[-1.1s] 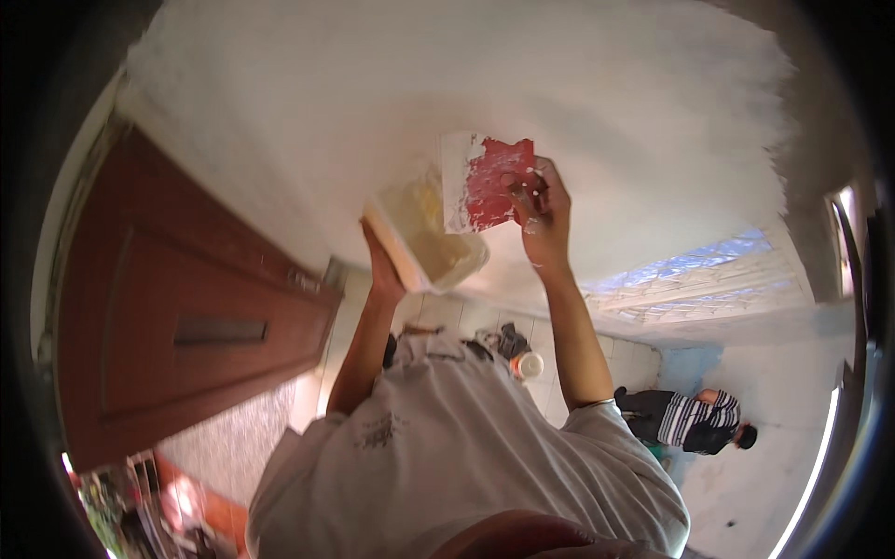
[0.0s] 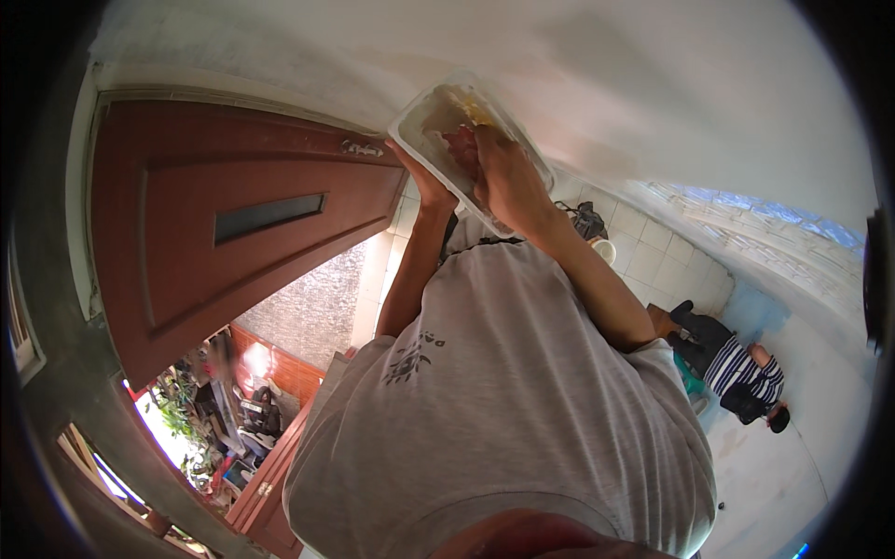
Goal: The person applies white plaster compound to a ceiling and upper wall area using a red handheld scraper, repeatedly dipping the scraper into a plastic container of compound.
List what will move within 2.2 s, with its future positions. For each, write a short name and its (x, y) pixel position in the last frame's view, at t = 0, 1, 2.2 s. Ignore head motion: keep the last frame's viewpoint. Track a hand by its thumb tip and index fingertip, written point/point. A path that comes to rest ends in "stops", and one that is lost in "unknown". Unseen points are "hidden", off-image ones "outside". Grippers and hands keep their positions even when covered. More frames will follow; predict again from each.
red plastic scraper: (466, 150) (482, 131) (455, 166)
plastic container of plaster compound: (468, 148) (475, 156) (459, 171)
left hand: (389, 147)/(432, 119) (395, 144)/(442, 117) (398, 156)/(451, 136)
right hand: (481, 164)/(476, 133) (481, 155)/(482, 122) (466, 194)/(458, 163)

